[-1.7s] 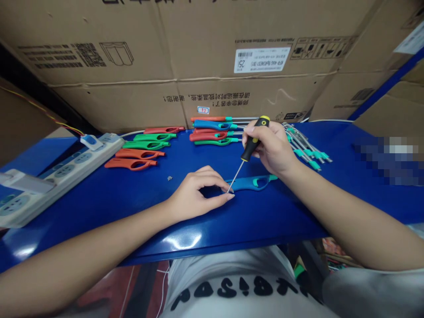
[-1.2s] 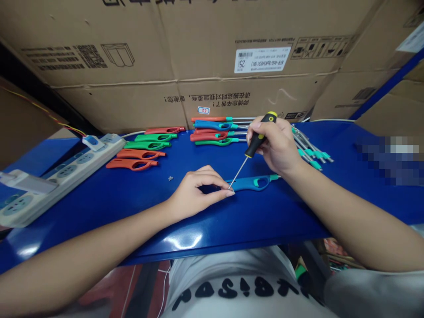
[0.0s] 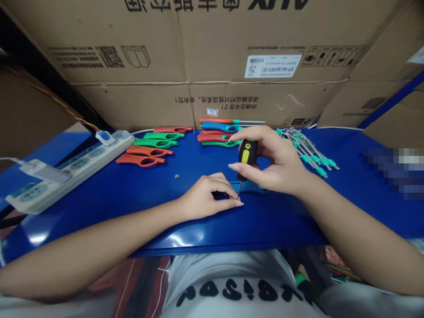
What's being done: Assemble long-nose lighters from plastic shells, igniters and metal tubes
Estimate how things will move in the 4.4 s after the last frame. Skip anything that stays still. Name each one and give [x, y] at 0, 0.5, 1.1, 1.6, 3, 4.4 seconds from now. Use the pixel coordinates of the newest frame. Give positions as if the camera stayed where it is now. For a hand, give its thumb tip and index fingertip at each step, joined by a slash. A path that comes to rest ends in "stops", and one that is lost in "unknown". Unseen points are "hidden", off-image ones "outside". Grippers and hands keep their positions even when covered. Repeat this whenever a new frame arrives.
black and yellow screwdriver: [245, 161] [250, 153] [247, 155] [241, 153] [245, 153] [238, 155]
left hand: [242, 205]/[242, 204] [237, 200]/[242, 180] [234, 196]/[241, 182] [234, 196]/[241, 184] stops
right hand: [232, 171]/[230, 143] [241, 154]/[242, 131] [237, 160]/[237, 136] [236, 166]/[229, 124] [231, 162]/[232, 132] [240, 154]/[226, 126]

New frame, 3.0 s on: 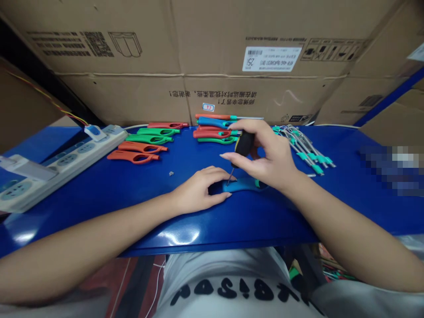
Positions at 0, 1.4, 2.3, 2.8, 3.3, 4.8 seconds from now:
black and yellow screwdriver: [241, 150] [233, 151] [235, 150] [242, 153] [239, 155] [234, 155]
right hand: [226, 159]/[228, 127] [235, 150]/[221, 120] [234, 150]/[223, 124] [229, 158]/[225, 139] [231, 154]/[222, 131] [225, 165]/[218, 146]

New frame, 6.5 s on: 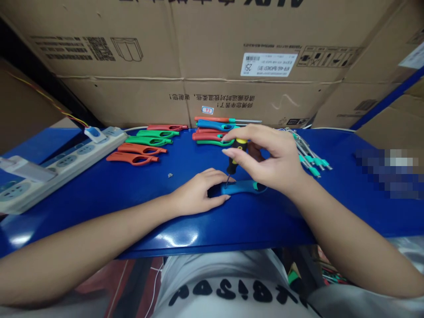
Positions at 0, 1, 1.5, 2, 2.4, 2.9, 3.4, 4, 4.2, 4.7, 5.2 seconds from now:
blue long-nose lighter: [252, 186] [251, 186] [252, 186] [244, 189] [243, 189] [243, 189] [248, 189] [242, 187] [245, 188] [229, 189] [233, 189]
right hand: [229, 153]/[222, 143] [242, 148]/[217, 140] [235, 150]/[212, 143] [222, 163]/[213, 156] [230, 159]/[213, 151] [227, 156]/[214, 147] [224, 163]/[220, 148] [240, 151]/[217, 141] [226, 155]/[218, 143] [220, 167]/[211, 153] [222, 164]/[215, 157]

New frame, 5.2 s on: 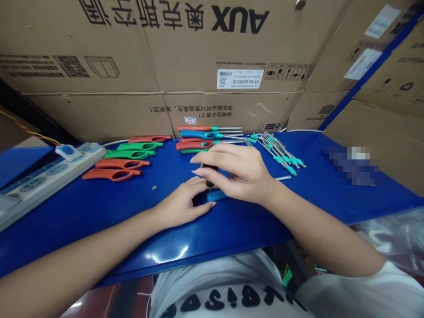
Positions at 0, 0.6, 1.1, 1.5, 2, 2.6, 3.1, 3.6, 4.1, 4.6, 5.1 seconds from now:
black and yellow screwdriver: [209, 172] [207, 169] [213, 169] [209, 168] [196, 172] [272, 112] [307, 125] [292, 144] [293, 150] stops
blue long-nose lighter: [219, 195] [233, 194] [236, 192] [233, 195] [224, 196] [226, 192] [225, 186] [209, 146] [205, 141] stops
left hand: [214, 203]/[219, 191] [215, 204]/[220, 191] [215, 205]/[222, 189] [215, 205]/[221, 193] [215, 204]/[219, 192] [193, 206]/[208, 191] [199, 190]/[212, 185] [187, 147]/[195, 141] [178, 143]/[188, 138] [182, 145]/[189, 139] [189, 143]/[191, 139]
right hand: [199, 173]/[193, 167] [200, 169]/[196, 161] [202, 165]/[205, 156] [197, 174]/[197, 162] [195, 176]/[187, 168] [262, 118]/[265, 108] [298, 128]/[299, 125] [286, 149]/[287, 143] [260, 149]/[248, 141] [261, 151]/[247, 147] [260, 148]/[254, 147]

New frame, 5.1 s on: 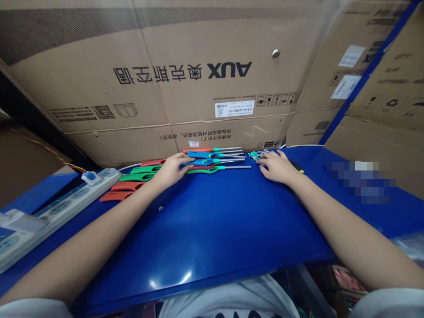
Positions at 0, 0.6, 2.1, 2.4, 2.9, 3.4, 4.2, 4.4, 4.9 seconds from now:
right hand: [260, 166]/[255, 164] [238, 167]/[239, 158] [233, 165]/[242, 164] [236, 159]/[241, 156] [235, 160]/[243, 153] [240, 157]/[244, 153] [239, 158]/[243, 154] [237, 159]/[240, 155] [238, 157]/[239, 149]

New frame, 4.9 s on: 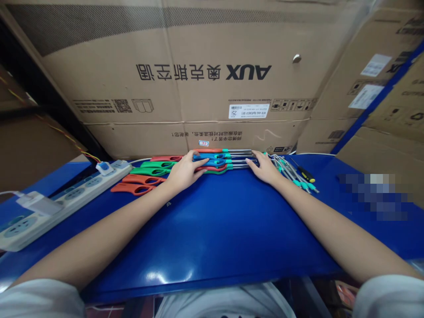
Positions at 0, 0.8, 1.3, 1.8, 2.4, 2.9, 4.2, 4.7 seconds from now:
red long-nose lighter: [221, 168] [221, 168] [220, 173] [223, 178] stops
left hand: [205, 170]/[208, 160] [207, 168]/[208, 157] [206, 167]/[207, 159] [210, 174]/[211, 166] [212, 180]/[217, 168] [213, 180]/[219, 171] [212, 176]/[213, 164] [204, 166]/[202, 157]
right hand: [247, 160]/[249, 151] [248, 160]/[252, 155] [246, 162]/[250, 153] [240, 169]/[244, 155] [241, 172]/[237, 164] [242, 168]/[239, 161] [240, 155]/[243, 154] [241, 158]/[251, 154]

